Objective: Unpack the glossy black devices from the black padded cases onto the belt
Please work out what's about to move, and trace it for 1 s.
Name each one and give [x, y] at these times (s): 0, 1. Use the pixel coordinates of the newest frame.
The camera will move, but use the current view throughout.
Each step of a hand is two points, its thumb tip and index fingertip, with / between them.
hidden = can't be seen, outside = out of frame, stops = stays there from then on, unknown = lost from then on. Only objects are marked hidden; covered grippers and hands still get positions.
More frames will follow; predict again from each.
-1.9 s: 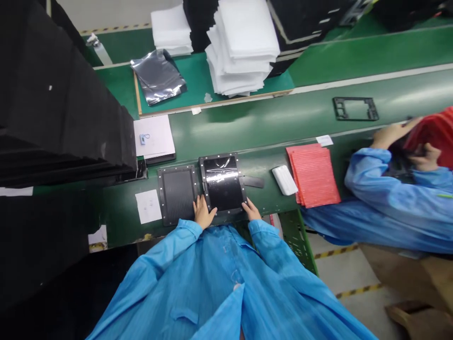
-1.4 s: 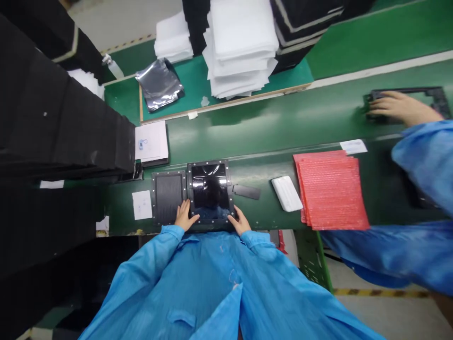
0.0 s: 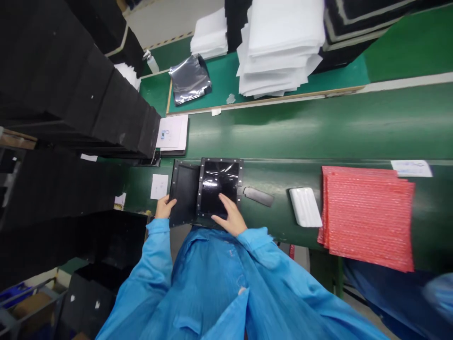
black studded case: [207, 193] [224, 192]
left hand: [184, 201]/[183, 198] [196, 225]/[197, 216]
right hand: [214, 214]/[216, 196] [241, 207]/[245, 201]

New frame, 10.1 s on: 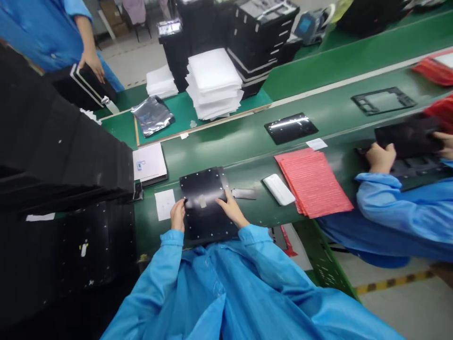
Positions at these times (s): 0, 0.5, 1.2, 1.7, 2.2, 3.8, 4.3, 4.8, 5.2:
glossy black device with metal back: hidden hidden hidden hidden [212, 198] outside outside hidden hidden
glossy black panel: [291, 127] [291, 127] [291, 127] [291, 127] [291, 127] hidden hidden [217, 199] [210, 199]
flat metal pry tool: [244, 194] [249, 190] [250, 201] [236, 196] [243, 189] stops
left hand: [181, 200]/[184, 199] [237, 213]/[215, 194] unknown
right hand: [215, 199]/[217, 188] [242, 193]/[239, 189] [249, 208]/[245, 193] [239, 198]/[235, 193] [230, 202]/[230, 189] unknown

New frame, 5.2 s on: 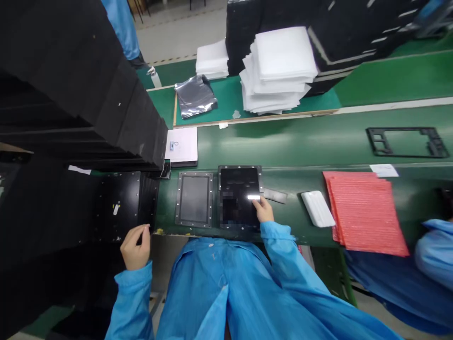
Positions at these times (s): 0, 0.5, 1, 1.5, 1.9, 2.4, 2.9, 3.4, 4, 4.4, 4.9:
black studded case with tape patch: [219, 198] [219, 198] [222, 203] [230, 205] [225, 202] [225, 202] [222, 200] [226, 202] [241, 201] [240, 200] [246, 201]
white paper slip: [193, 190] [193, 190] [193, 190] [193, 190] [193, 190] [193, 190] [193, 190] [193, 190] [193, 190] [166, 215] [188, 216]
left hand: [144, 227]/[149, 226] [219, 224]/[215, 207] [225, 213]/[217, 199] [224, 170]/[218, 167] [245, 234]/[247, 218] [243, 234]/[249, 226] [186, 204]/[182, 194] [202, 208]/[201, 202] [233, 228]/[230, 218] [184, 224]/[171, 216] [186, 219]/[190, 220]
right hand: [251, 199]/[250, 196] [254, 209]/[259, 201] [253, 221]/[255, 208] [255, 172]/[252, 169] [255, 170]/[255, 163] [243, 178]/[234, 176] [252, 240]/[242, 225] [235, 220]/[231, 209] [267, 197]/[256, 197] [259, 211]/[260, 202] [256, 209]/[260, 208]

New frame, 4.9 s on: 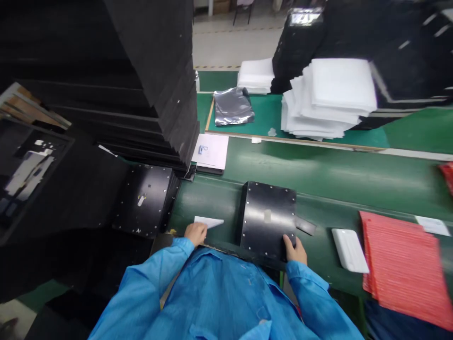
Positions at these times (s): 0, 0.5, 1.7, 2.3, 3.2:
black studded case with white label: [143, 200] [143, 200] [150, 197] [228, 220] [264, 216]
flat metal pry tool: [306, 226] [306, 226] [306, 226] [306, 226] [296, 225]
white paper slip: [208, 223] [210, 152] stops
left hand: [205, 225]/[208, 227] [215, 163]/[217, 157] [132, 200]/[116, 198] [210, 216]/[208, 211] [296, 246]/[281, 217]
right hand: [284, 233]/[285, 233] [285, 233]/[284, 231] [234, 216]/[229, 207] [252, 233]/[250, 228] [306, 233]/[301, 222]

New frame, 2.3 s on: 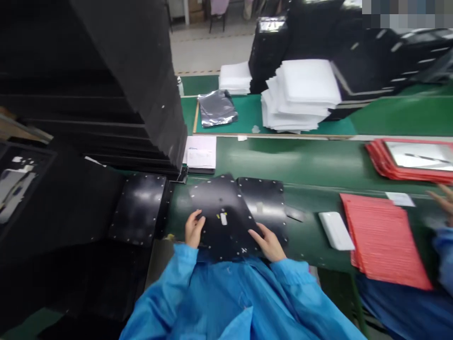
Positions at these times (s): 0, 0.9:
black studded case with white label: [223, 218] [256, 210]
left hand: [205, 217]/[203, 212] [289, 235]/[272, 209]
right hand: [246, 228]/[244, 223] [296, 221]/[290, 211]

